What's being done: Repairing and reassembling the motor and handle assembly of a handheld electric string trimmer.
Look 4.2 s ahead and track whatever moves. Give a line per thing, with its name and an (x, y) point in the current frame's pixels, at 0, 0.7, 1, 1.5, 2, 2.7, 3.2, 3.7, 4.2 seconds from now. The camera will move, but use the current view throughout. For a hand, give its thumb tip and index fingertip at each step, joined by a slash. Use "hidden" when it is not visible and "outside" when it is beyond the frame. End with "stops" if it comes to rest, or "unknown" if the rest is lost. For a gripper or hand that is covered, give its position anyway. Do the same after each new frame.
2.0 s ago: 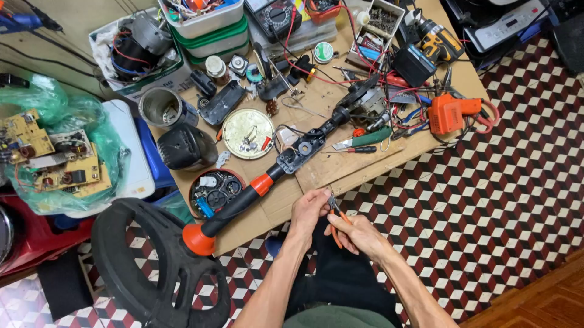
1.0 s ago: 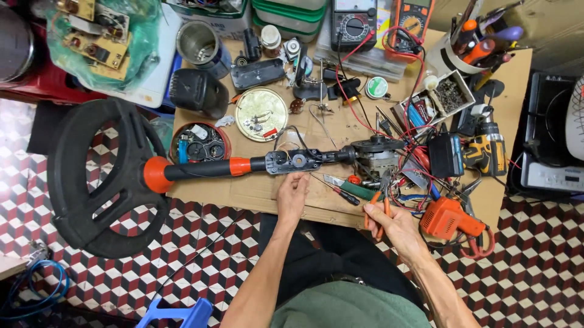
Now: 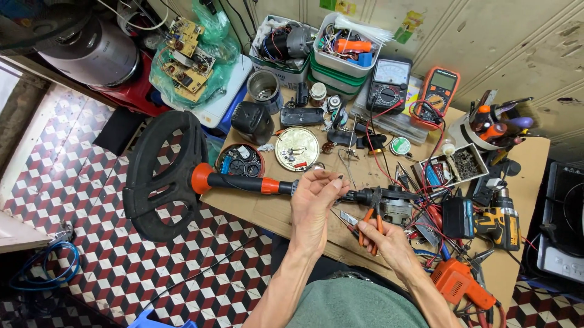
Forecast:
orange-handled cutting pliers: (373, 219) (371, 221) (370, 225) (331, 207) (315, 203) (315, 199) (314, 202) (313, 204) (312, 194)
left hand: (336, 184)/(329, 173) (349, 190)/(340, 170) (341, 192)/(335, 175) (310, 211)/(310, 207) (308, 190)/(307, 187) stops
right hand: (362, 224)/(357, 233) (364, 233)/(364, 249) (364, 230)/(364, 247) (331, 205)/(326, 211) (319, 203)/(312, 209) (312, 204)/(305, 211) (309, 209)/(300, 206) (310, 211)/(301, 207) (313, 199)/(302, 201)

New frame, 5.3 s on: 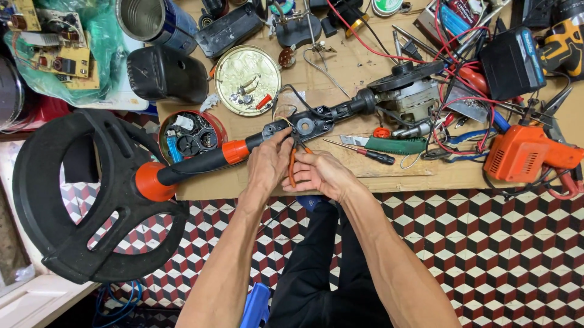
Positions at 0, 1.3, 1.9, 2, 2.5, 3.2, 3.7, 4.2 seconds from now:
left hand: (290, 139)/(289, 129) (289, 133)/(289, 129) (291, 138)/(290, 131) (290, 137)/(291, 131) (290, 138)/(291, 131) (290, 137)/(291, 129) (268, 162)/(244, 121) (252, 156)/(254, 141)

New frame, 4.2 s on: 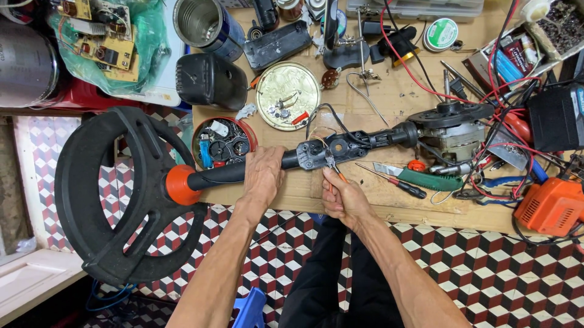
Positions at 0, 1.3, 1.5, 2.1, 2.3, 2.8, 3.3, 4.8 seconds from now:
orange-handled cutting pliers: (334, 169) (332, 181) (331, 179) (330, 177) (330, 175) (333, 173) (356, 186) (367, 190)
left hand: (280, 170)/(284, 155) (324, 165)/(322, 153) (325, 155)/(323, 148) (321, 150)/(322, 147) (322, 151)/(321, 147) (323, 152)/(321, 147) (324, 155)/(325, 148) (345, 156)/(345, 143)
right hand: (327, 169)/(328, 187) (327, 184)/(327, 194) (328, 184)/(326, 195) (328, 183)/(321, 191) (329, 179)/(319, 185) (331, 169)/(326, 186) (346, 187)/(343, 202) (364, 202)/(357, 223)

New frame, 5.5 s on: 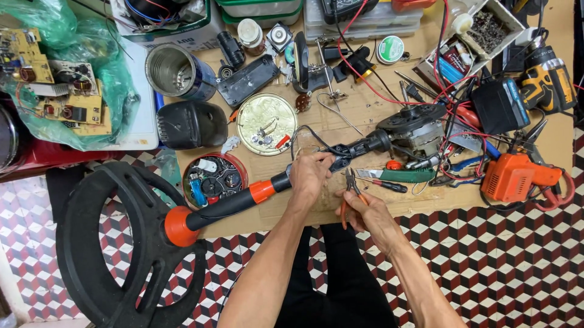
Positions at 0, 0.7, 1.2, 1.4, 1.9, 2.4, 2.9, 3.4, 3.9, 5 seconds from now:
orange-handled cutting pliers: (351, 191) (333, 185) (334, 184) (337, 182) (338, 179) (334, 178) (336, 181) (337, 181) (339, 181) (334, 178)
right hand: (347, 192)/(337, 198) (335, 174)/(324, 183) (337, 171)/(324, 181) (339, 175)/(331, 182) (342, 180)/(333, 187) (339, 179)/(331, 184) (339, 179)/(334, 186) (339, 180)/(331, 186) (348, 170)/(332, 179) (339, 167)/(330, 180)

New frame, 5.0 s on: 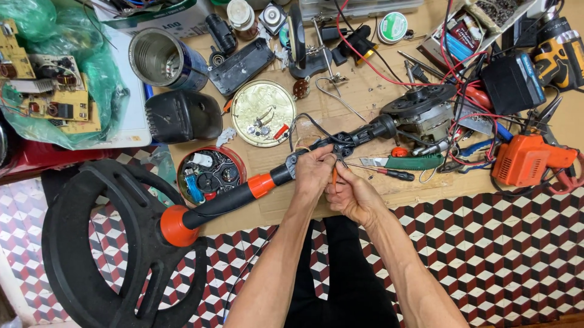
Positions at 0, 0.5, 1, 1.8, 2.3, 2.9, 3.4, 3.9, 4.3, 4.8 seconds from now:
left hand: (333, 155)/(331, 146) (334, 155)/(331, 147) (328, 155)/(331, 148) (335, 157)/(332, 151) (336, 157)/(334, 150) (336, 158)/(332, 151) (334, 159)/(331, 152) (336, 158)/(332, 159) (337, 158)/(333, 165) (336, 158)/(334, 160)
right hand: (341, 162)/(332, 176) (341, 166)/(330, 171) (339, 167)/(324, 171) (340, 168)/(323, 174) (341, 169)/(329, 177) (345, 170)/(331, 183) (343, 169)/(333, 184) (343, 164)/(341, 185) (342, 163)/(345, 187) (345, 171)/(334, 186)

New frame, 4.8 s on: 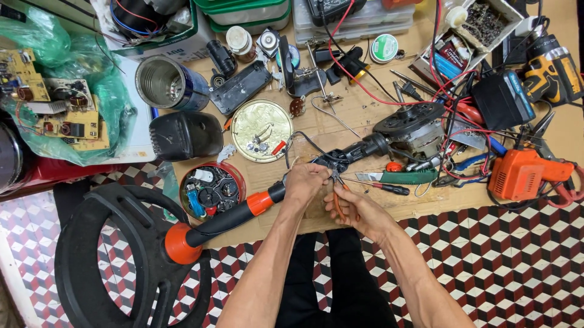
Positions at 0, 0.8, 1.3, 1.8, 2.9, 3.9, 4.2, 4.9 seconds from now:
orange-handled cutting pliers: (339, 193) (338, 190) (331, 188) (334, 188) (376, 218) (312, 207) (315, 195) (305, 178)
black and orange string trimmer: (275, 193) (276, 192) (278, 191) (278, 192) (279, 190) (269, 195) (255, 189) (260, 189)
left hand: (330, 172)/(328, 173) (328, 162)/(326, 161) (327, 161)/(325, 160) (328, 162)/(325, 160) (344, 187)/(344, 187) (293, 181)/(293, 171) (292, 190)/(293, 180) (280, 195)/(286, 170)
right hand: (338, 185)/(328, 200) (334, 189)/(326, 202) (332, 192)/(329, 204) (338, 182)/(326, 191) (376, 217)/(360, 232) (320, 191)/(302, 198) (308, 188)/(295, 193) (318, 178)/(308, 171)

